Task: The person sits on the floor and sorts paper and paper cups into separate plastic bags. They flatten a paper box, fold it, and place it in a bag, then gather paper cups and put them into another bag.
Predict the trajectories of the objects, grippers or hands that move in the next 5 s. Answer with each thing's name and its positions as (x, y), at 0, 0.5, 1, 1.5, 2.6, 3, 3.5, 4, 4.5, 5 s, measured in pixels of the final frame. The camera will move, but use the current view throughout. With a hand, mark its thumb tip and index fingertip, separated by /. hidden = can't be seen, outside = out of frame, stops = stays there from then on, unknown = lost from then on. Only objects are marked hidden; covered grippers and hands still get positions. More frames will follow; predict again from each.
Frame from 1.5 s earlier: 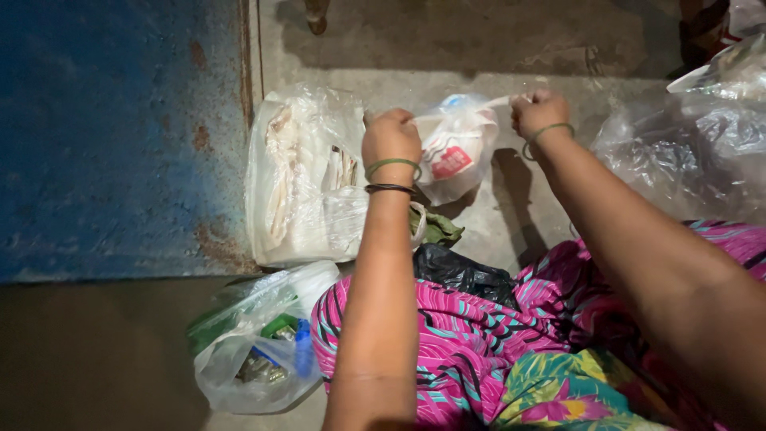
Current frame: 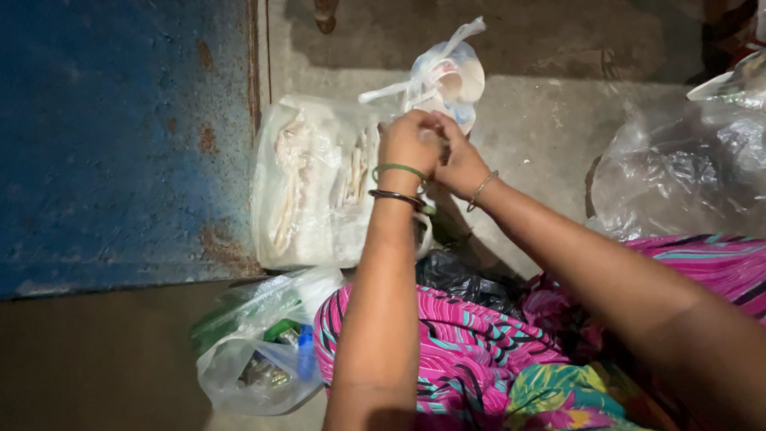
translucent white bag of folded paper: (326, 182) (342, 174) (407, 171) (447, 174) (438, 203) (443, 190) (452, 185) (436, 191) (420, 188) (435, 201)
left hand: (429, 135)/(431, 127) (449, 158)/(426, 135) (415, 280)/(383, 239) (465, 159)/(427, 89) (449, 149)/(451, 142) (420, 137)/(442, 134) (417, 138)/(440, 137) (450, 161)/(452, 169) (461, 177)/(461, 160) (501, 200)/(491, 198)
right hand: (424, 162)/(435, 114) (451, 109)/(442, 109) (525, 82)/(518, 87) (531, 118)/(535, 116) (480, 149)/(475, 141) (483, 167)/(482, 161) (469, 208)/(461, 203) (471, 228)/(457, 210) (475, 173)/(470, 175) (470, 160)/(465, 161)

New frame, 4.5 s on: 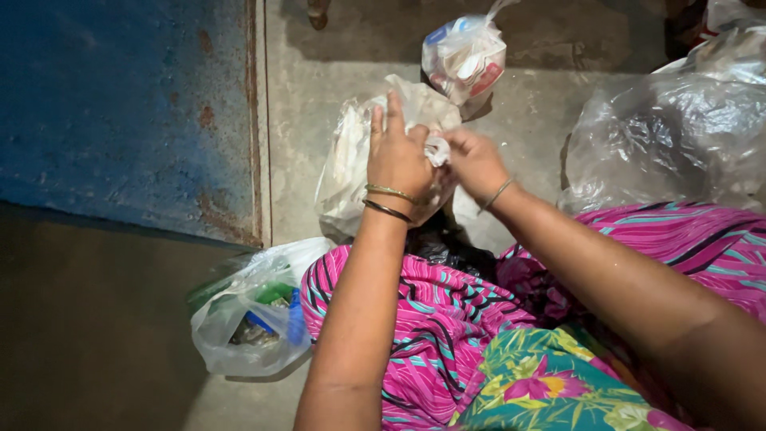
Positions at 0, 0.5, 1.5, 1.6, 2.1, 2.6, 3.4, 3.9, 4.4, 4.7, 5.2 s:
translucent white bag of folded paper: (385, 158) (398, 168) (397, 151) (396, 150) (326, 125) (324, 128) (325, 134) (292, 119) stops
dried green leaf: (429, 212) (429, 212) (429, 212) (429, 212) (429, 212) (429, 212) (461, 175) (452, 162) (425, 121) (390, 118) (390, 118)
left hand: (423, 148)/(424, 133) (458, 165)/(451, 165) (394, 137)/(387, 146) (389, 129)/(390, 152) (381, 141)/(357, 126) (380, 151)/(360, 131) (371, 146)/(360, 133) (406, 154)/(400, 147) (389, 163)/(377, 145) (351, 151)/(341, 135) (379, 154)/(376, 150)
right hand: (440, 147)/(436, 150) (435, 135)/(431, 136) (451, 129)/(445, 138) (445, 140)/(433, 152) (400, 134)/(397, 125) (461, 175)/(460, 173) (468, 183)/(469, 182) (462, 172)/(464, 171) (443, 141)/(445, 134) (398, 196)/(392, 194) (419, 161)/(417, 156)

